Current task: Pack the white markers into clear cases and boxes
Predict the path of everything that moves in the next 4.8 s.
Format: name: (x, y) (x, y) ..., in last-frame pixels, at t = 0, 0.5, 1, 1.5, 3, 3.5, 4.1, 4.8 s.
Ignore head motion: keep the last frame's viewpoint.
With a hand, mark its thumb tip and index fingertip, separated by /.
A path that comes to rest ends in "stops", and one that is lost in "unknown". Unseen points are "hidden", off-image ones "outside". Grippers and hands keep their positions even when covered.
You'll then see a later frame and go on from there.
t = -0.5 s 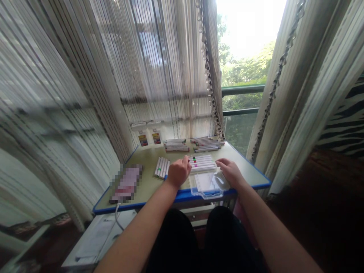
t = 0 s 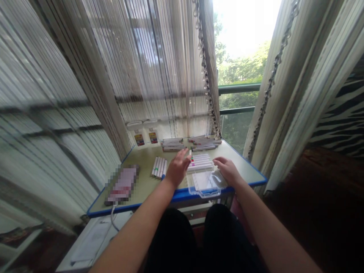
white marker: (189, 155) (198, 150) (203, 158) (200, 162) (201, 167) stops
left hand: (190, 162)/(192, 158) (199, 155)/(201, 150) (204, 163)/(204, 149) (191, 167)/(191, 166) (192, 172)/(193, 172) stops
right hand: (214, 161)/(212, 162) (206, 160)/(205, 157) (206, 160)/(205, 159) (210, 161)/(209, 161) (212, 167)/(208, 167) stops

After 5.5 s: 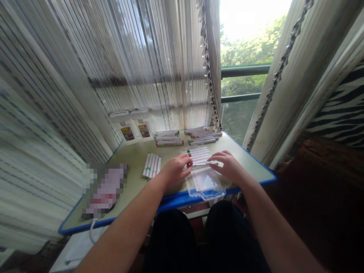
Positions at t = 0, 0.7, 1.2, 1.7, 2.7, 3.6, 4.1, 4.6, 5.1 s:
clear plastic marker case: (202, 171) (204, 169) (213, 172) (202, 172) (198, 170) stops
white marker: (202, 163) (215, 169) (221, 152) (191, 144) (193, 159) (195, 163) stops
left hand: (190, 168)/(192, 168) (189, 161)/(190, 158) (186, 154)/(186, 152) (186, 159)/(185, 160) (184, 161)/(181, 164) (184, 162)/(184, 164) stops
right hand: (210, 165)/(207, 162) (217, 177)/(223, 175) (230, 159)/(228, 161) (197, 147)/(195, 149) (203, 156)/(199, 156) (206, 160)/(203, 160) stops

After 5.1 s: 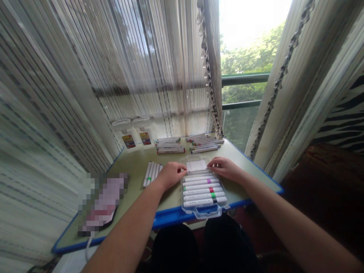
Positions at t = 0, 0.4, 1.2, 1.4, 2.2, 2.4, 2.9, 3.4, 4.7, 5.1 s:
white marker with blue cap: (161, 171) (161, 171) (161, 171) (161, 171) (161, 171) (161, 171) (161, 171) (161, 171) (163, 186) (162, 185)
left hand: (186, 172)/(187, 172) (185, 172)/(186, 170) (186, 170)/(185, 173) (187, 170)/(185, 173) (186, 172)/(190, 172) (187, 172)/(190, 172) (186, 171)/(188, 169) (187, 172)/(188, 172) (157, 167)/(158, 167) (161, 170)/(163, 170)
right hand: (211, 168)/(207, 169) (211, 168)/(207, 169) (211, 169)/(205, 169) (210, 169)/(205, 170) (210, 169)/(206, 170) (210, 169)/(206, 170) (210, 169)/(206, 169) (210, 169)/(206, 169) (169, 175)/(163, 176) (169, 175)/(165, 176)

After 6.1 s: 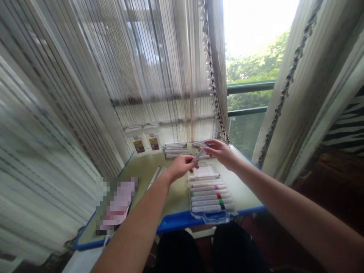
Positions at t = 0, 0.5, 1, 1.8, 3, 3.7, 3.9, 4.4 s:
white marker with blue cap: (199, 155) (204, 160) (192, 154) (203, 154) (204, 173) stops
left hand: (201, 164)/(200, 165) (205, 166)/(203, 165) (203, 157)/(198, 156) (206, 162)/(203, 158) (198, 173)/(199, 173) (198, 173)/(199, 173) (198, 173)/(199, 174) (196, 167)/(196, 167)
right hand: (204, 149)/(204, 146) (205, 153)/(205, 158) (203, 165)/(201, 160) (205, 168)/(206, 167) (215, 170)/(212, 171) (215, 172)/(213, 172) (216, 172)/(213, 172) (214, 166)/(214, 168)

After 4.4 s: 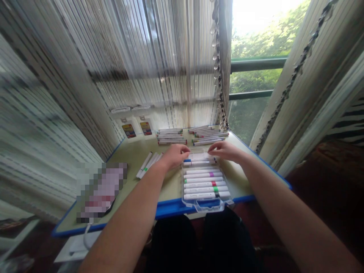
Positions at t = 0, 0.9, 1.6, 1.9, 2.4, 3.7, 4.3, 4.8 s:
white marker: (156, 162) (156, 162) (153, 172) (161, 159) (191, 156) (198, 158) stops
left hand: (189, 154)/(190, 154) (151, 154)/(155, 152) (160, 163)/(160, 163) (162, 164)/(163, 162) (186, 159)/(187, 155) (184, 159)/(188, 158) stops
right hand: (209, 153)/(208, 155) (167, 165)/(158, 162) (165, 163)/(162, 163) (169, 157)/(167, 158) (199, 155)/(198, 155) (212, 157)/(208, 158) stops

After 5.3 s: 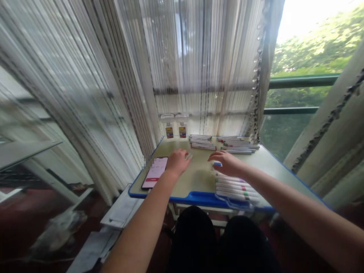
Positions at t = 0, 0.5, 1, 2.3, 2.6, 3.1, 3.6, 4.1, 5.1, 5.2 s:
white marker: (189, 158) (187, 167) (190, 163) (231, 151) (230, 155) (229, 157) (228, 158) (228, 158) (227, 158) hidden
left hand: (190, 157)/(189, 156) (186, 171)/(185, 169) (185, 167)/(186, 166) (220, 154)/(221, 154) (220, 155)/(221, 156) (218, 158)/(219, 158) (216, 157)/(218, 158) (218, 157)/(220, 160) (199, 145)/(199, 145) (189, 145)/(190, 145)
right hand: (214, 166)/(208, 163) (195, 168)/(188, 165) (197, 163)/(194, 162) (239, 154)/(237, 154) (241, 157)/(238, 156) (241, 159)/(238, 159) (240, 160)/(236, 160) (240, 160)/(236, 161) (232, 155)/(227, 153) (219, 158)/(213, 156)

